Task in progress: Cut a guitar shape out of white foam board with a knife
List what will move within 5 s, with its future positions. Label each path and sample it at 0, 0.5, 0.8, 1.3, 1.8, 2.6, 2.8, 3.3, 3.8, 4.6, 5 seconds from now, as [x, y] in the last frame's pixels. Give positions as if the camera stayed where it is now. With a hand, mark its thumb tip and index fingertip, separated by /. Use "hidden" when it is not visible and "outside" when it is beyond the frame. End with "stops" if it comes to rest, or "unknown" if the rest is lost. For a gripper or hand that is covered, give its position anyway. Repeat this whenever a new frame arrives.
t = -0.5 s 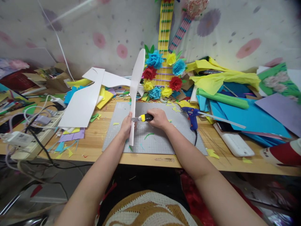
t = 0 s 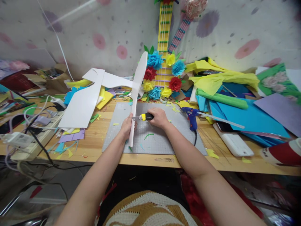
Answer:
white foam board guitar cutout: [137, 88] [135, 85] [139, 86] [137, 85] [138, 86] [128, 85] [128, 84] [118, 85] [115, 89] [103, 84] [100, 94]
yellow and black utility knife: [144, 117] [151, 108] [148, 110] [152, 109] [148, 110] [147, 111] [143, 113] [145, 111] [150, 108] [153, 109] [148, 112]
left hand: [133, 110]/[133, 120] [133, 111]/[135, 118] [136, 112]/[139, 117] [135, 111]/[137, 118] [135, 111]/[137, 117] [130, 110]/[132, 116] [130, 110]/[132, 116] [126, 109]/[130, 115] [126, 110]/[127, 115] [128, 115]/[123, 113] [131, 113]/[129, 114]
right hand: [148, 118]/[148, 117] [145, 113]/[147, 112] [139, 114]/[144, 111] [143, 116]/[147, 113] [140, 117]/[145, 114] [139, 119]/[143, 117] [138, 119]/[140, 118] [138, 117]/[142, 116] [143, 114]/[147, 113] [147, 113]/[149, 113] [147, 119]/[145, 117]

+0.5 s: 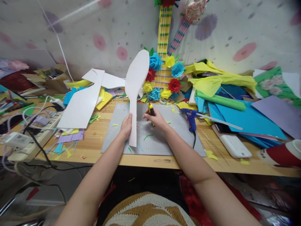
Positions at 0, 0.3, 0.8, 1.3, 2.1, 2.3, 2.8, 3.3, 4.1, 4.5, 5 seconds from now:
white foam board guitar cutout: [135, 86] [139, 87] [137, 86] [138, 87] [128, 86] [128, 85] [118, 86] [115, 90] [103, 85] [100, 94] [102, 117]
yellow and black utility knife: [151, 109] [148, 111] [152, 110] [148, 111] [147, 112] [143, 114] [145, 112] [150, 109] [152, 110] [147, 113] [155, 114]
left hand: [133, 112]/[135, 119] [136, 113]/[138, 118] [135, 112]/[136, 119] [135, 112]/[136, 118] [130, 111]/[132, 116] [130, 111]/[132, 116] [126, 110]/[129, 115] [126, 111]/[127, 115] [128, 116]/[123, 113] [131, 114]/[129, 114] [136, 131]/[137, 120]
right hand: [145, 114]/[146, 113] [139, 115]/[143, 112] [142, 117]/[147, 114] [139, 118]/[144, 115] [139, 120]/[142, 118] [137, 120]/[140, 118] [138, 118]/[142, 117] [143, 115]/[147, 114] [146, 114]/[148, 114] [146, 120]/[144, 118] [157, 121]/[155, 120]

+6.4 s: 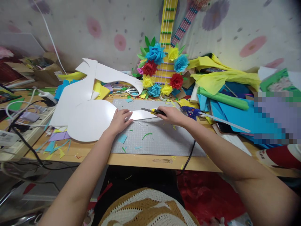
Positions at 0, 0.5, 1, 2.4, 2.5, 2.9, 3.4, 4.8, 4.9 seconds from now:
white foam board guitar cutout: [100, 119] [104, 115] [102, 116] stops
yellow and black utility knife: [155, 110] [161, 104] [152, 118] [147, 119] [148, 119] [149, 119] [152, 119] [162, 121] [163, 120]
right hand: [157, 115]/[158, 114] [160, 110]/[161, 108] [155, 121]/[155, 119] [152, 120]/[150, 119] [152, 120]/[151, 119] [154, 121]/[152, 119] [156, 122]/[155, 120] [165, 123]/[165, 122] [166, 123]/[166, 122]

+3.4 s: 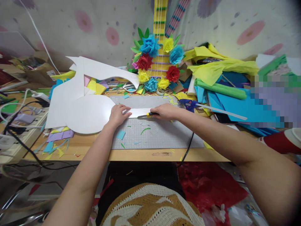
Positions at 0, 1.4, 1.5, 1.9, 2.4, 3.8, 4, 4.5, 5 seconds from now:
white foam board guitar cutout: [99, 114] [98, 114] [98, 113] [98, 113] [99, 112] [87, 115] stops
yellow and black utility knife: [149, 114] [159, 115] [160, 115] [161, 110] [158, 106] [147, 116] [149, 115] [151, 116] [154, 116]
left hand: [131, 113]/[130, 109] [131, 112]/[130, 110] [131, 112]/[130, 109] [130, 112]/[130, 109] [129, 111]/[132, 110] [139, 113]/[138, 111] stops
right hand: [153, 116]/[153, 115] [163, 117]/[163, 117] [164, 117]/[164, 117] [163, 115]/[163, 114] [160, 111]/[161, 111] [151, 118]/[151, 116] [151, 118]/[151, 116] [153, 119]/[154, 117] [157, 119]/[158, 117]

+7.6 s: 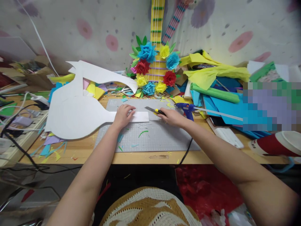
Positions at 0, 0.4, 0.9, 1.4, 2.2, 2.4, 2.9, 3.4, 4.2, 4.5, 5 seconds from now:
white foam board guitar cutout: [85, 117] [84, 117] [102, 116] stops
yellow and black utility knife: [158, 111] [155, 107] [156, 103] [141, 115] [137, 117] [136, 116] [137, 117] [138, 117] [140, 118] [141, 118] [143, 118]
left hand: [134, 111]/[135, 110] [120, 119]/[120, 110] [134, 120]/[135, 110] [125, 115]/[125, 109] [125, 115]/[126, 109] unknown
right hand: [158, 115]/[159, 116] [154, 110]/[155, 111] [154, 107]/[156, 106] [142, 118]/[144, 116] [138, 119]/[140, 117] [136, 119]/[139, 116] [138, 119]/[140, 117] [139, 120]/[141, 118] [141, 121]/[144, 119] [142, 121]/[145, 119] [145, 121]/[147, 119]

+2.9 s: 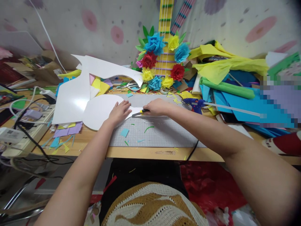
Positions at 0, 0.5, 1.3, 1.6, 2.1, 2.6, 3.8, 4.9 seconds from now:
yellow and black utility knife: [143, 112] [144, 112] [146, 113] [147, 113] [149, 113] [151, 114] [155, 113] [161, 107]
right hand: [143, 114]/[146, 112] [145, 115]/[147, 113] [147, 116]/[149, 114] [148, 116]/[151, 114] [150, 116]/[152, 114] [152, 116]/[154, 114] [156, 116]/[158, 114] [161, 111]/[162, 111]

